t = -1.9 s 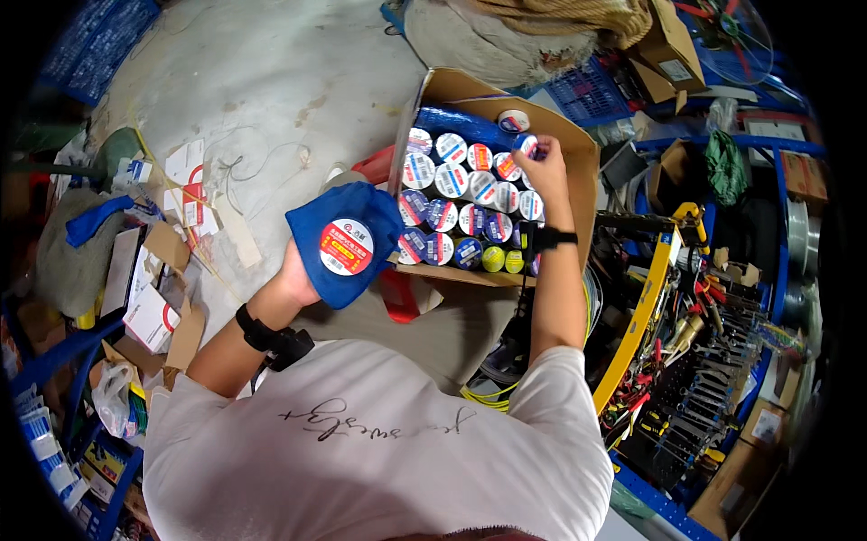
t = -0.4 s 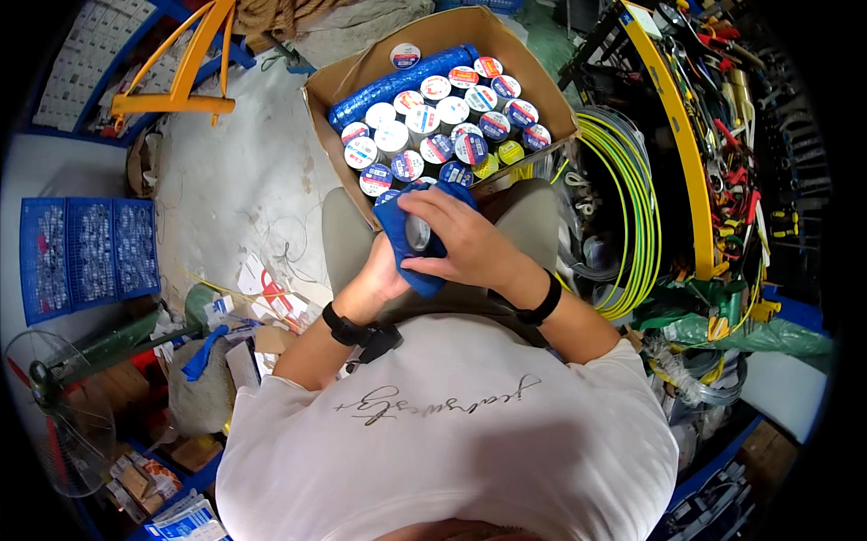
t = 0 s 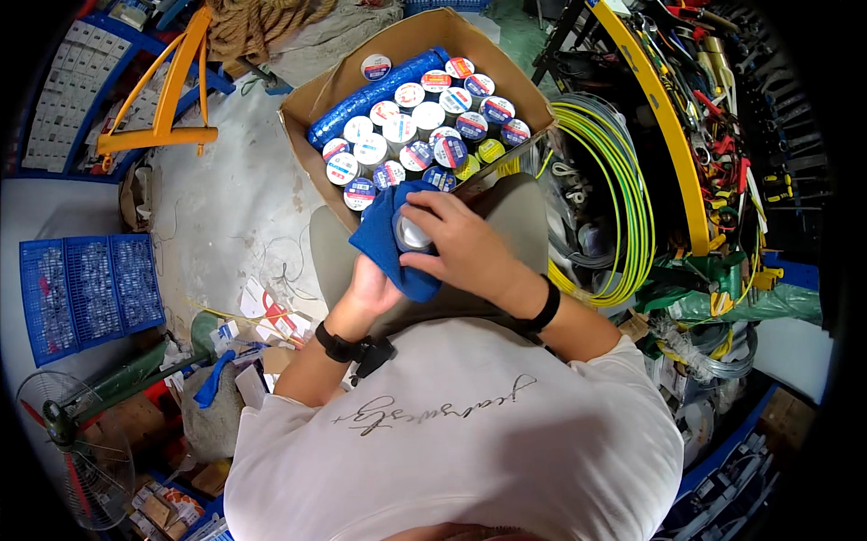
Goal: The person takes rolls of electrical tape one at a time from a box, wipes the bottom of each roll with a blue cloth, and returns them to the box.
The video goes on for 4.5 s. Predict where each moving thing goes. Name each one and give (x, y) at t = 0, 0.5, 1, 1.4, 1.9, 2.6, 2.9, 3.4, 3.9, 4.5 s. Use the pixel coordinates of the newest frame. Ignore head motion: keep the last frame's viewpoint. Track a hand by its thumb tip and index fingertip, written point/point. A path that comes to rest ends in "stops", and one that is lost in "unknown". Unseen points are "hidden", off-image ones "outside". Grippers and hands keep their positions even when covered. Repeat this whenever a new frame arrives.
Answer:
blue cloth: (383, 239) (364, 230) (371, 236) (373, 236) (397, 239) (384, 228) (393, 230) (390, 226) (396, 237) (402, 239)
tape roll with red label: (415, 229) (395, 234) (404, 239) (403, 238) (406, 245) (436, 172) (417, 197) (433, 176) (418, 202) (416, 187)
left hand: (380, 216)/(415, 204) (361, 208)/(400, 196) (371, 215)/(405, 202) (372, 210)/(407, 198) (385, 212)/(420, 204) (356, 211)/(390, 190) (383, 209)/(409, 197) (370, 209)/(401, 191) (379, 213)/(405, 201) (381, 216)/(409, 203)
right hand: (414, 261)/(406, 210) (407, 260)/(398, 210) (405, 271)/(393, 207) (408, 271)/(391, 201) (414, 270)/(392, 219) (450, 182)/(439, 140) (409, 225)/(406, 170) (424, 197)/(439, 153) (411, 221)/(401, 174) (412, 215)/(413, 172)

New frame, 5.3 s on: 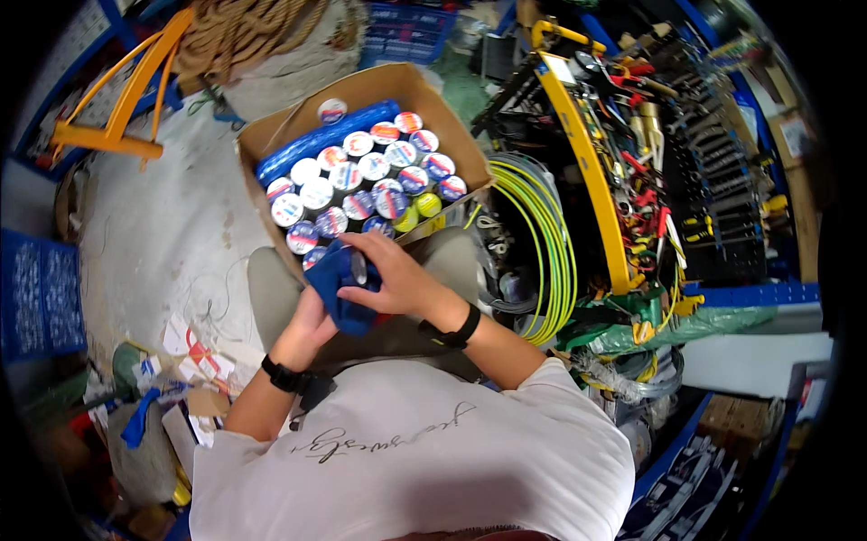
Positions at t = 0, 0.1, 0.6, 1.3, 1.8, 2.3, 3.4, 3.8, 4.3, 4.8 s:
blue cloth: (336, 288) (339, 284) (347, 284) (346, 284) (345, 277) (335, 269) (273, 281) (277, 286) (287, 294) (302, 289)
tape roll with red label: (362, 269) (368, 267) (355, 261) (337, 259) (320, 246) (326, 234) (333, 155) stops
left hand: (331, 260)/(355, 254) (329, 259)/(352, 249) (332, 256)/(358, 250) (328, 256)/(354, 247) (325, 252)/(351, 244) (311, 243)/(339, 234) (240, 269)/(269, 244) (247, 272)/(274, 245) (258, 280)/(280, 251) (273, 271)/(303, 248)
right hand: (348, 293)/(344, 244) (351, 292)/(346, 242) (356, 284)/(350, 239) (348, 271)/(335, 250) (330, 253)/(323, 238) (367, 259)/(333, 207) (343, 153)/(345, 128) (429, 184)/(427, 166) (400, 225)/(393, 185) (366, 178)/(379, 155)

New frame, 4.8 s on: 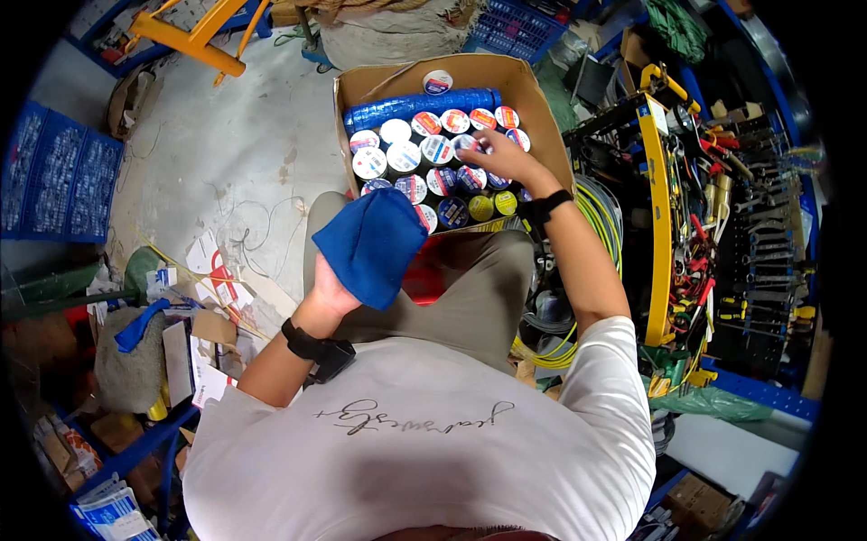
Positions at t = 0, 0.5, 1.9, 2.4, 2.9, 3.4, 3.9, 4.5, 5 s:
blue cloth: (370, 245) (317, 246) (323, 240) (364, 259) (325, 287) (329, 245) (316, 241) (304, 285) (311, 275)
tape roll with blue label: (471, 177) hidden (563, 165) (572, 318) (505, 342) hidden hidden hidden (490, 348)
left hand: (346, 217)/(385, 204) (284, 226)/(319, 204) (291, 224)/(328, 206) (334, 235)/(378, 221) (289, 271)/(334, 250) (302, 214)/(340, 204) (290, 214)/(327, 200) (256, 264)/(312, 235) (262, 260)/(316, 227)
right hand: (459, 157)/(474, 139) (368, 143)/(377, 113) (554, 180)/(567, 155) (573, 315)/(569, 306) (513, 326)/(498, 329) (467, 368)/(454, 375) (455, 363)/(443, 368) (493, 339)/(479, 340) (495, 333)/(484, 337)

